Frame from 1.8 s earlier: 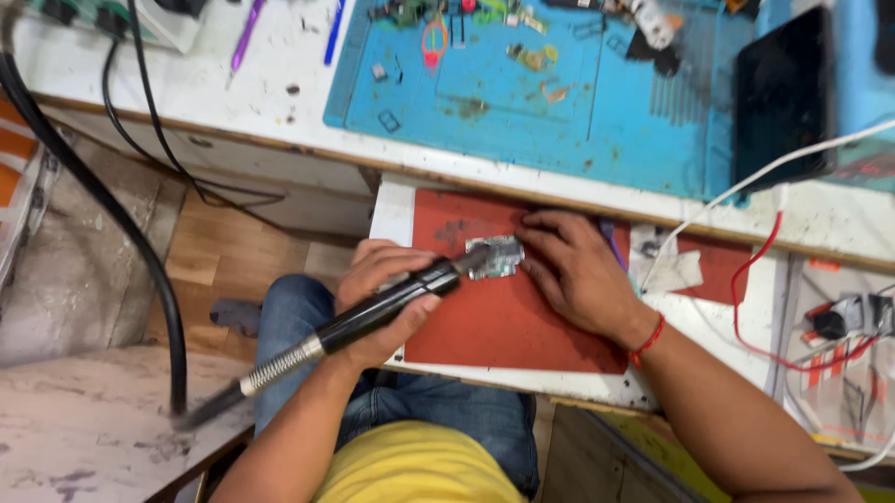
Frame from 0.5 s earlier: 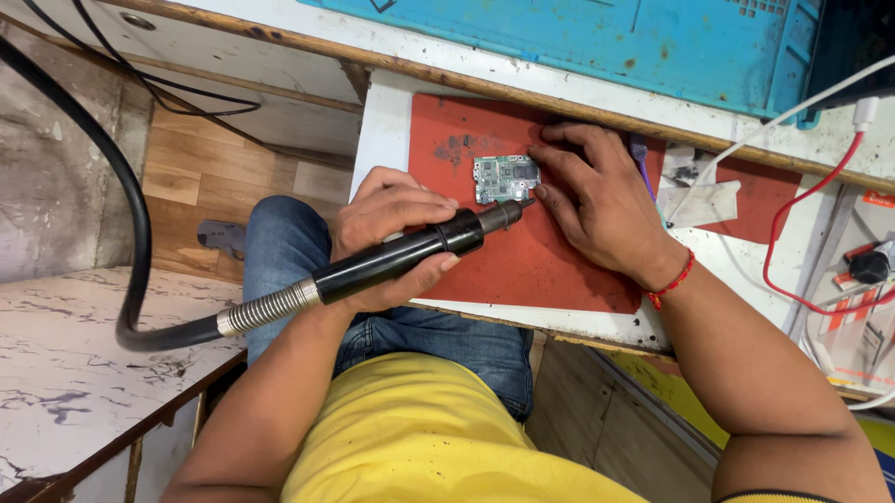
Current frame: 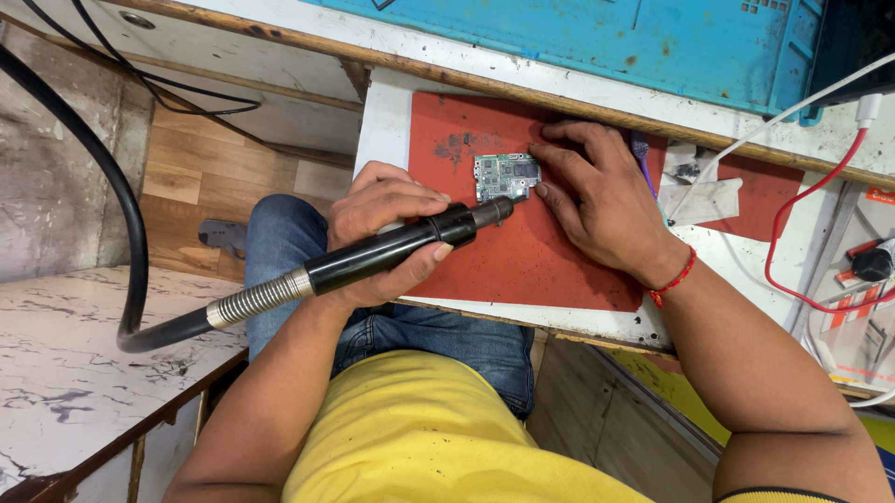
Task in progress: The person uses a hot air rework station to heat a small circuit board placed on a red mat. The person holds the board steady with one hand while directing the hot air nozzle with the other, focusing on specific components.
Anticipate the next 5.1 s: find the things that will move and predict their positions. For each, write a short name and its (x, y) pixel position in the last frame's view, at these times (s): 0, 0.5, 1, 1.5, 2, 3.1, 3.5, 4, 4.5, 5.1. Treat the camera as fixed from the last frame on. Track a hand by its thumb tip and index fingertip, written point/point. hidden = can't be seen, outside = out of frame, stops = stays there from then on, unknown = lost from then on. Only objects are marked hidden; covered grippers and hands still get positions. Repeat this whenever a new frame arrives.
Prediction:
black hot air gun with hose: (389, 251) (392, 253) (388, 248) (377, 234) (379, 241) (369, 230) (385, 254) (387, 246) (386, 243) (382, 250)
left hand: (447, 250)/(441, 209) (450, 252)/(443, 211) (452, 251)/(445, 210) (445, 233)/(432, 191) (444, 238)/(431, 192) (431, 222)/(418, 183) (441, 238)/(431, 193) stops

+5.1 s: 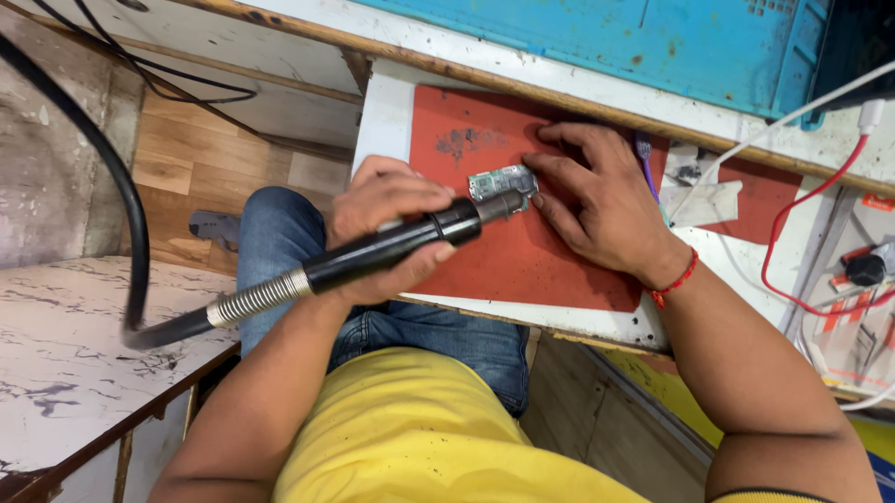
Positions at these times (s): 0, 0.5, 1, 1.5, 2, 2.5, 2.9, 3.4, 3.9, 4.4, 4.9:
black hot air gun with hose: (387, 249) (393, 252) (396, 251) (402, 250) (400, 245) (396, 250) (409, 251) (402, 255) (399, 247) (394, 246) (380, 231)
left hand: (447, 237)/(438, 189) (449, 238)/(437, 191) (451, 243)/(440, 196) (459, 251)/(450, 201) (457, 242)/(449, 193) (456, 250)/(449, 204) (465, 255)/(460, 203) (463, 253)/(453, 203) (455, 239)/(441, 189) (453, 242)/(441, 195) (447, 237)/(433, 187)

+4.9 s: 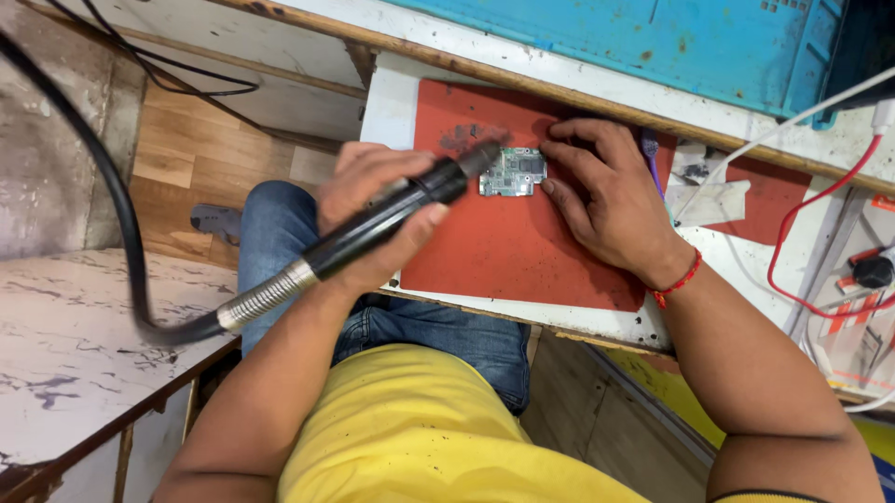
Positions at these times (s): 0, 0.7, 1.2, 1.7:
black hot air gun with hose: (382, 224) (393, 231) (383, 249) outside
small green circuit board: (512, 172) (513, 173) (504, 155) (474, 237)
left hand: (450, 231)/(436, 180) (454, 234)/(441, 185) (410, 271)/(404, 199) outside
right hand: (548, 185)/(545, 146) (549, 187)/(547, 147) (478, 237)/(475, 172) (610, 268)/(723, 220)

